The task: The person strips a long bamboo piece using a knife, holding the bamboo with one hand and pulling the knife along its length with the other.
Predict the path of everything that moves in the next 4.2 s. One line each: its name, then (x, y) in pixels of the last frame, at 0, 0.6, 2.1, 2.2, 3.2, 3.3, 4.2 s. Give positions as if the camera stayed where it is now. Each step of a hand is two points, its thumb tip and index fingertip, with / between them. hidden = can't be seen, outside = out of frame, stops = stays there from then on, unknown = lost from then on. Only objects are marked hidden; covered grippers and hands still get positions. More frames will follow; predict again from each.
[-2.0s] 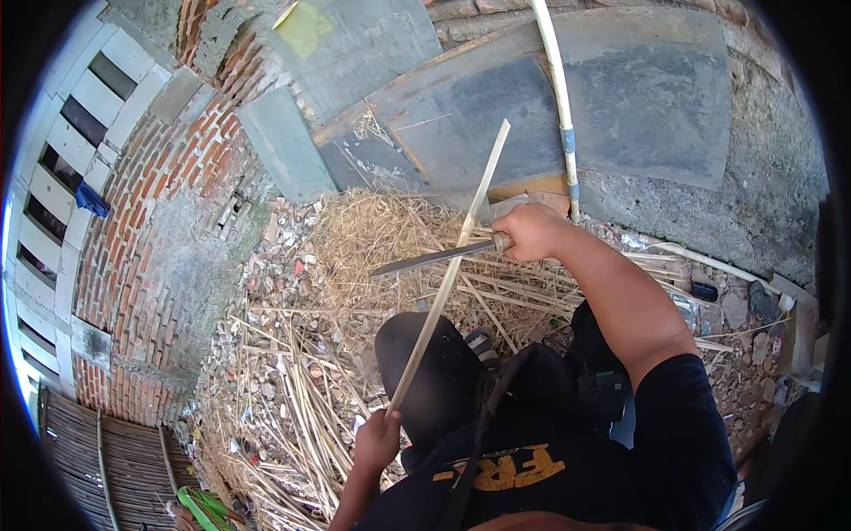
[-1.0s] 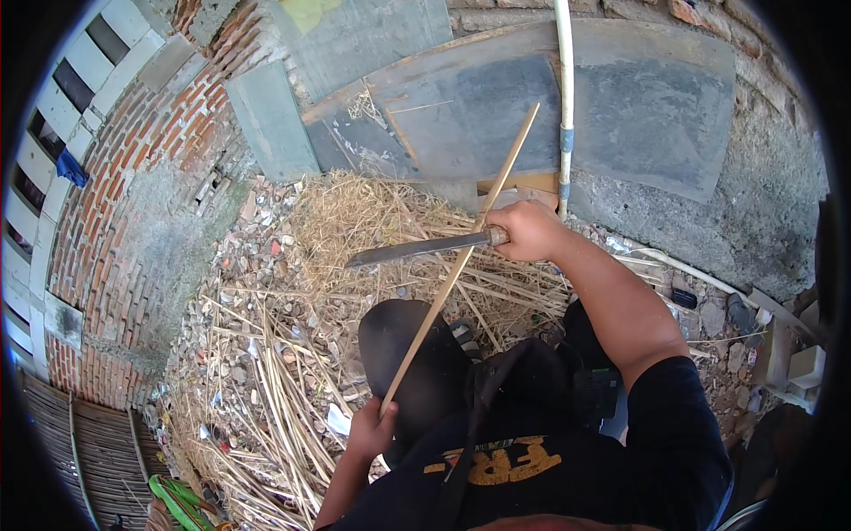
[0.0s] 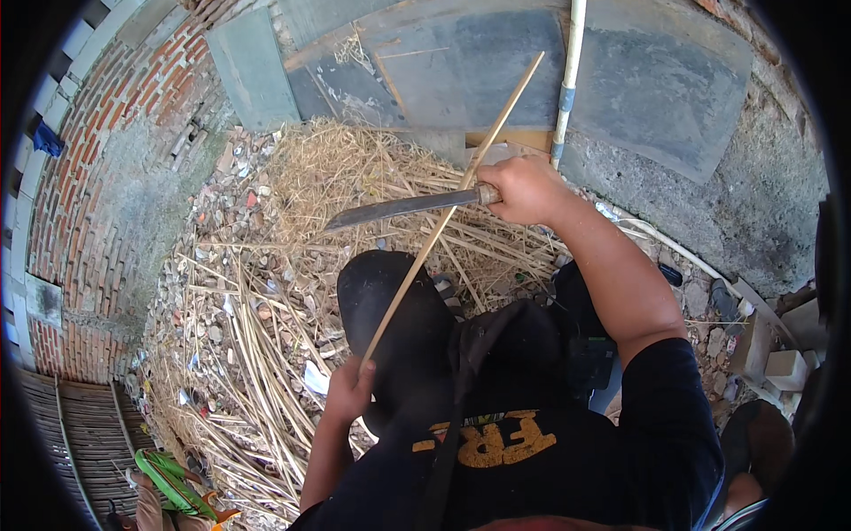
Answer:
long bamboo strip: (453, 208) (443, 218) (431, 192) (431, 188) (430, 193) (430, 191) (427, 186)
long knife with wooden handle: (422, 203) (418, 232) (421, 201) (425, 179) (418, 218) (420, 212) (420, 191)

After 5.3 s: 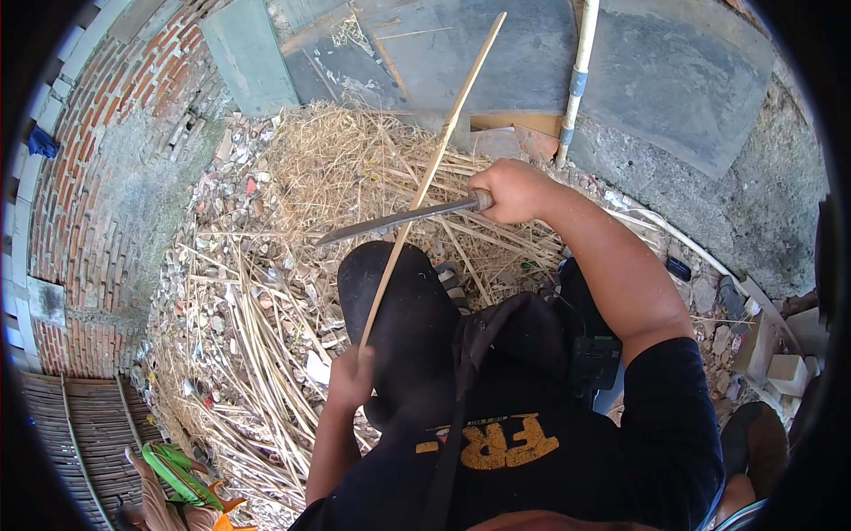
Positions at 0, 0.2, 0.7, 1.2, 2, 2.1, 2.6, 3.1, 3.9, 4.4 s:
long bamboo strip: (428, 177) (427, 178) (428, 179) (425, 178) (427, 195) (427, 196) (427, 194) (415, 188) (428, 192) (430, 190)
long knife with wooden handle: (414, 215) (414, 215) (414, 216) (426, 172) (447, 144) (439, 148) (426, 160) (400, 194) (445, 135) (441, 129)
right hand: (487, 213)/(485, 201) (487, 213)/(486, 201) (488, 212)/(484, 199) (502, 189)/(496, 180) (497, 174)/(497, 164) (498, 175)/(497, 163) (495, 182)/(490, 173) (483, 201)/(475, 192) (507, 164)/(502, 153) (502, 168)/(498, 156)

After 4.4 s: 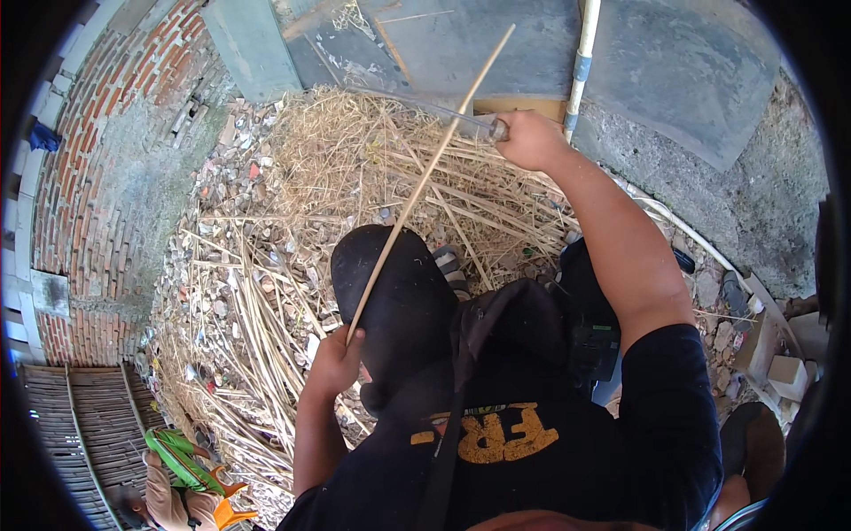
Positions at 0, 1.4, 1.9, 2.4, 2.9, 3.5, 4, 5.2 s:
long bamboo strip: (429, 173) (457, 191) (444, 180) stops
long knife with wooden handle: (440, 112) (420, 209) (412, 174) (417, 182) stops
left hand: (363, 329)/(361, 342) (374, 352)/(374, 366) stops
right hand: (503, 150)/(499, 139) (503, 192)/(500, 180) (496, 184)/(494, 173) (498, 188)/(493, 174) (494, 189)/(491, 175) (488, 186)/(492, 176) (496, 186)/(493, 172) (500, 180)/(497, 169)

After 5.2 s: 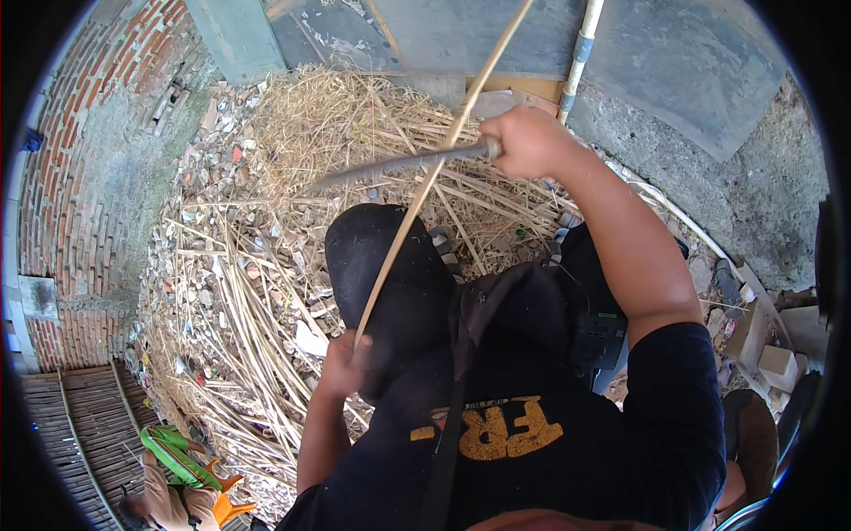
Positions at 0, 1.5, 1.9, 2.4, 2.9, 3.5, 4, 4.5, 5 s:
long knife with wooden handle: (415, 161) (419, 137) (413, 178) (412, 176) (429, 117) (446, 99) (435, 107) (436, 105) (416, 132)
right hand: (500, 161)/(497, 150) (497, 159)/(495, 145) (493, 176)/(486, 159) (493, 176)/(488, 159) (507, 146)/(503, 132) (511, 132)/(505, 120) (510, 139)/(502, 126) (502, 141)/(501, 130) (491, 152)/(491, 141)

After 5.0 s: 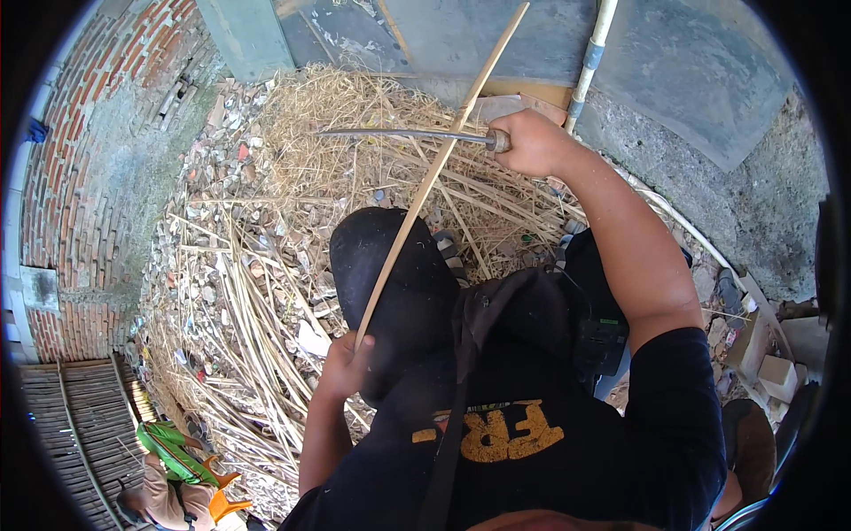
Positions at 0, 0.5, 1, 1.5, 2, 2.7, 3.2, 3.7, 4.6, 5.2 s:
long knife with wooden handle: (422, 134) (416, 166) (409, 185) (414, 145) (416, 149) (415, 148) (418, 149) (416, 156) (410, 172) (406, 178)
right hand: (497, 156)/(497, 144) (501, 171)/(496, 157) (500, 175)/(494, 163) (499, 167)/(495, 154) (501, 167)/(499, 154) (499, 169)/(499, 154) (501, 165)/(501, 152) (507, 163)/(504, 153) (501, 169)/(500, 156) (497, 180)/(488, 171)

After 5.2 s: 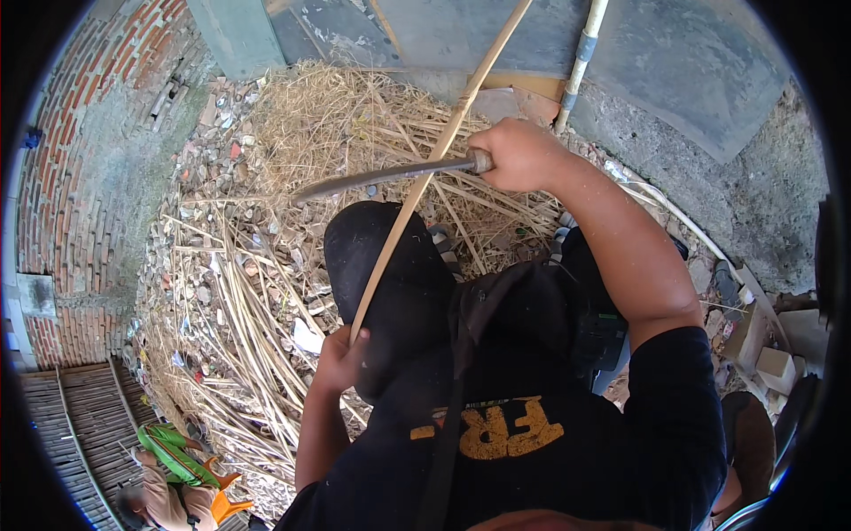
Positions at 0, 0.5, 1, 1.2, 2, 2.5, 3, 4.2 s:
long knife with wooden handle: (402, 171) (404, 149) (404, 157) (405, 158) (405, 159) (432, 102) (428, 107) (447, 94)
right hand: (495, 173)/(485, 164) (491, 162)/(487, 151) (491, 167)/(486, 156) (493, 167)/(487, 155) (493, 165)/(490, 154) (505, 138)/(504, 126) stops

